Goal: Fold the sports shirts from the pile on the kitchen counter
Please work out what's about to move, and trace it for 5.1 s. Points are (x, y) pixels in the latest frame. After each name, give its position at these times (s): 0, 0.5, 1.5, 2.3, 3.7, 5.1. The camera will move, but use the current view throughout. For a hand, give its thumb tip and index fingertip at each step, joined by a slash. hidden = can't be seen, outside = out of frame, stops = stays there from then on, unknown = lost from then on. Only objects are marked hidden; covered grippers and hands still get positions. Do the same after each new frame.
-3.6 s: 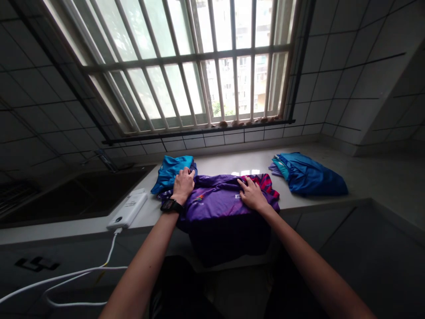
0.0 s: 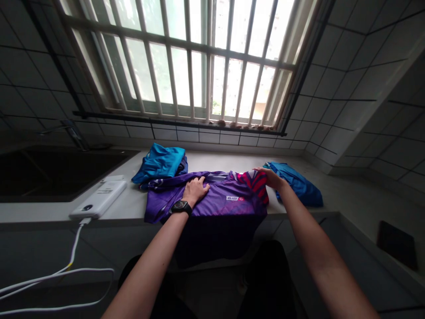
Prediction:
right hand: (255, 170)/(253, 172) (245, 189)/(246, 183) (224, 186)/(222, 178) (225, 183)/(225, 177) (226, 182)/(226, 177) (252, 186)/(248, 192)

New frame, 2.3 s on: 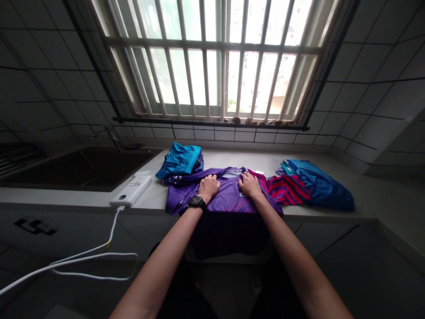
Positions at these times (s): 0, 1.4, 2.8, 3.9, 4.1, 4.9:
left hand: (217, 181)/(216, 179) (217, 180)/(214, 174) (217, 180)/(214, 175) (216, 180)/(213, 172) (215, 180)/(209, 167) (216, 180)/(211, 173)
right hand: (239, 180)/(239, 175) (240, 179)/(240, 174) (267, 184)/(264, 190) (263, 186)/(263, 180) (266, 182)/(265, 178) (235, 178)/(234, 173)

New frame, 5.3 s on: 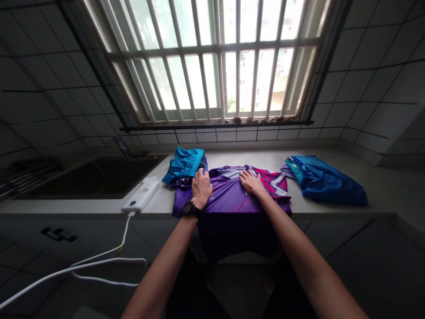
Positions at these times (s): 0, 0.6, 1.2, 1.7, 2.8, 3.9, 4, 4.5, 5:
purple sports shirt with pink striped sleeve: (232, 202) (234, 202) (237, 201) (238, 199) (241, 200) (243, 183) (243, 185) (245, 189) (243, 190)
left hand: (207, 183)/(206, 176) (207, 180)/(210, 183) (212, 186)/(215, 183) (215, 165)/(217, 160) (212, 200)/(223, 193) (215, 189)/(223, 187) (215, 189)/(222, 187) (222, 188)/(226, 183) (225, 192)/(222, 183)
right hand: (240, 177)/(238, 173) (239, 178)/(238, 173) (242, 174)/(240, 169) (257, 162)/(259, 158) (273, 198)/(264, 196) (273, 185)/(268, 185) (275, 187)/(270, 187) (276, 185)/(272, 178) (264, 185)/(264, 178)

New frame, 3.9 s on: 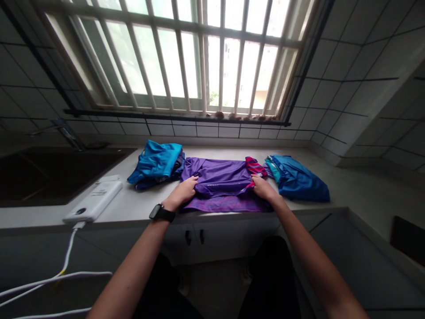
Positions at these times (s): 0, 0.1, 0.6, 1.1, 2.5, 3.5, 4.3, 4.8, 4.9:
purple sports shirt with pink striped sleeve: (224, 184) (223, 186) (225, 190) (223, 191) (225, 198) (223, 183) (216, 192) (214, 194) (212, 195)
left hand: (193, 191)/(202, 188) (193, 192)/(201, 189) (201, 190)/(205, 185) (204, 193)/(201, 184) (180, 226)/(192, 220) (207, 189)/(209, 182) (218, 209)/(207, 201) (191, 223)/(204, 205) (187, 223)/(202, 209)
right hand: (253, 186)/(248, 186) (255, 188)/(250, 188) (256, 186)/(253, 179) (244, 186)/(245, 179) (242, 223)/(230, 223) (240, 174)/(238, 164) (233, 191)/(223, 184) (231, 224)/(219, 209) (232, 222)/(219, 212)

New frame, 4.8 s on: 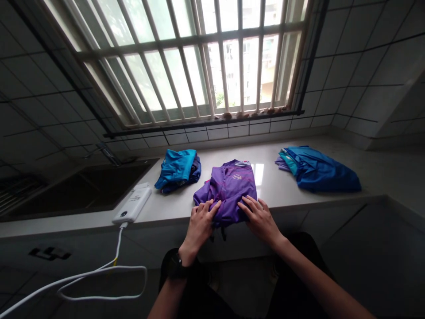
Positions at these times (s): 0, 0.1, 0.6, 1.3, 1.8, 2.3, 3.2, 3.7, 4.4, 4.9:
purple sports shirt with pink striped sleeve: (229, 191) (228, 191) (227, 181) (223, 196) (171, 142) (174, 160) (177, 165) stops
blue marathon shirt with white lettering: (324, 171) (324, 171) (324, 171) (324, 171) (324, 171) (324, 171) (323, 170) (295, 155) (230, 186) (245, 212)
left hand: (211, 219)/(221, 202) (208, 219)/(220, 205) (210, 168)/(210, 158) (212, 219)/(224, 201) (174, 166)/(175, 154) (189, 177)/(180, 167) (225, 193)/(221, 190) (224, 193)/(222, 190) (225, 196)/(224, 194) (228, 199)/(225, 191)
right hand: (250, 218)/(236, 204) (250, 217)/(236, 208) (248, 168)/(249, 156) (236, 189)/(234, 185) (183, 136)/(178, 131) (174, 156)/(177, 148) (302, 162)/(306, 162) (268, 104)/(272, 111) (230, 187)/(227, 174) (235, 203)/(232, 200)

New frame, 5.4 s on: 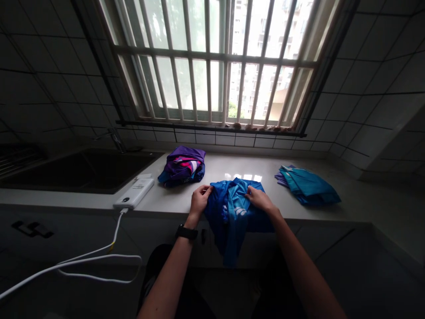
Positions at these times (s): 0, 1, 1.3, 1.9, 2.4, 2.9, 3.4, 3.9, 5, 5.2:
blue marathon shirt with white lettering: (234, 211) (244, 206) (243, 213) (241, 217) (238, 218) (230, 219) (231, 216) (232, 215) (232, 216) (231, 209)
left hand: (214, 186)/(212, 190) (209, 197)/(216, 188) (209, 202)/(216, 191) (209, 194)/(213, 190) (194, 192)/(201, 188) (212, 199)/(214, 195) (192, 194)/(188, 195) (185, 200)/(173, 205) (224, 194)/(227, 190) (223, 187)/(224, 182)
right hand: (246, 195)/(246, 195) (287, 200)/(280, 197) (257, 197)/(255, 188) (272, 181)/(270, 173) (235, 195)/(236, 188) stops

